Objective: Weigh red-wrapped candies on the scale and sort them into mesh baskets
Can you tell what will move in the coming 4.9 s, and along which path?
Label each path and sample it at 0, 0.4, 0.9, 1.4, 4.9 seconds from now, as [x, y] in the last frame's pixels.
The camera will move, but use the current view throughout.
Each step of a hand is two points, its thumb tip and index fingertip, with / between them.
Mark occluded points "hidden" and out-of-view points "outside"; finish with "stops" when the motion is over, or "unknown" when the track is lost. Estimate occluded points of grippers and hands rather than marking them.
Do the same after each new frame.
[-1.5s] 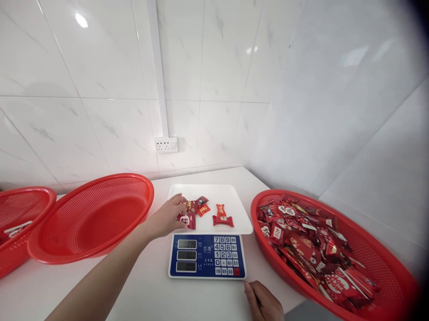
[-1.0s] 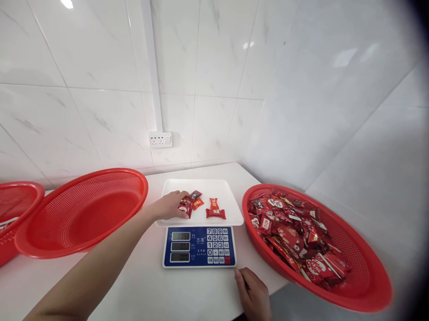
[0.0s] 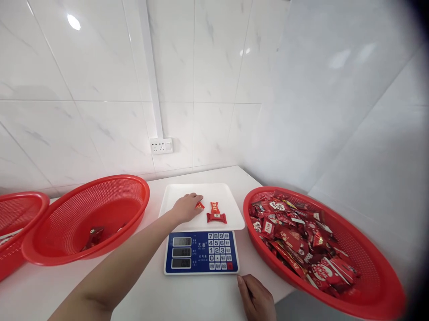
pair of small dark and red candies: [200, 204] [185, 199] hidden hidden hidden
pair of orange and red candies: [216, 214] [216, 214] [216, 214] [223, 217] [121, 217]
left hand: [201, 207]/[203, 197] [182, 200]/[189, 198] [187, 203]/[185, 194] [229, 220]/[221, 216] [215, 281]/[223, 278]
right hand: [239, 278]/[240, 293] [239, 279]/[239, 293] [238, 280]/[239, 293] [239, 279]/[239, 293] [260, 243]/[261, 219]

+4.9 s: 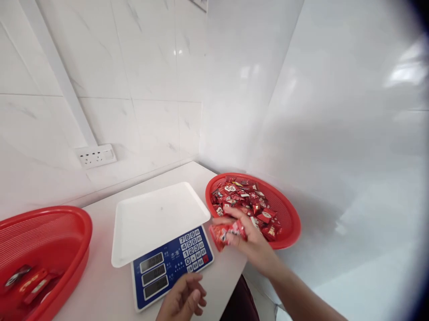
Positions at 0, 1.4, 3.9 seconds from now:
red snack packet with black character: [227, 233] [197, 267] [136, 221]
left hand: [196, 288]/[202, 279] [184, 246]/[178, 233] [211, 295]/[215, 293]
right hand: [226, 231]/[222, 207] [212, 261]/[217, 285] [240, 195]/[237, 190]

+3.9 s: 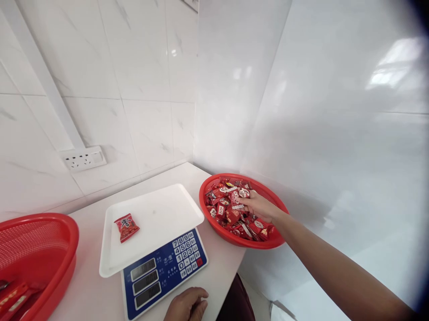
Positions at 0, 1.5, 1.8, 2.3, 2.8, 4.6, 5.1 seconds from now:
dark red candy with white lettering: [237, 204] [151, 221] stops
red candy with white dots: hidden hidden hidden hidden [235, 190] [162, 234] [162, 234]
right hand: [233, 197]/[231, 192] [244, 206]/[235, 203] [241, 203]/[235, 196] [237, 202]/[230, 190] [236, 191]/[234, 184] [218, 195]/[217, 191] [227, 197]/[218, 190]

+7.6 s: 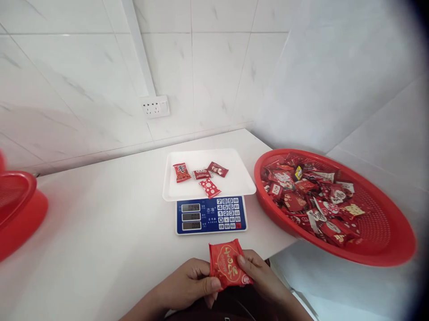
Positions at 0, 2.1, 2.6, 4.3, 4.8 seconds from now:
red snack packet with black character: [181, 172] [181, 172] [181, 172] [181, 172] [191, 177]
large red packet with gold print: [229, 265] hidden [350, 203] stops
yellow candy: [298, 173] hidden [226, 172] [221, 183] [221, 183]
red mesh basket: hidden [101, 186] [101, 186] [71, 198] [96, 187]
left hand: [222, 278]/[214, 304] [216, 250]/[214, 256] [216, 249]/[213, 255] [128, 197]/[122, 192] [191, 182]/[189, 169]
right hand: [237, 254]/[235, 275] [304, 172]/[303, 174] [247, 193]/[237, 174] [225, 248]/[222, 254] [225, 249]/[221, 252]

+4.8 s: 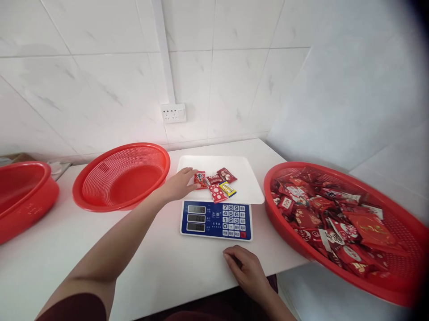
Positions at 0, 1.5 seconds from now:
red snack packet with black character: [200, 179] [116, 179]
dark red candy with white lettering: [214, 180] [205, 174]
left hand: [200, 184]/[199, 172] [203, 176]/[209, 168]

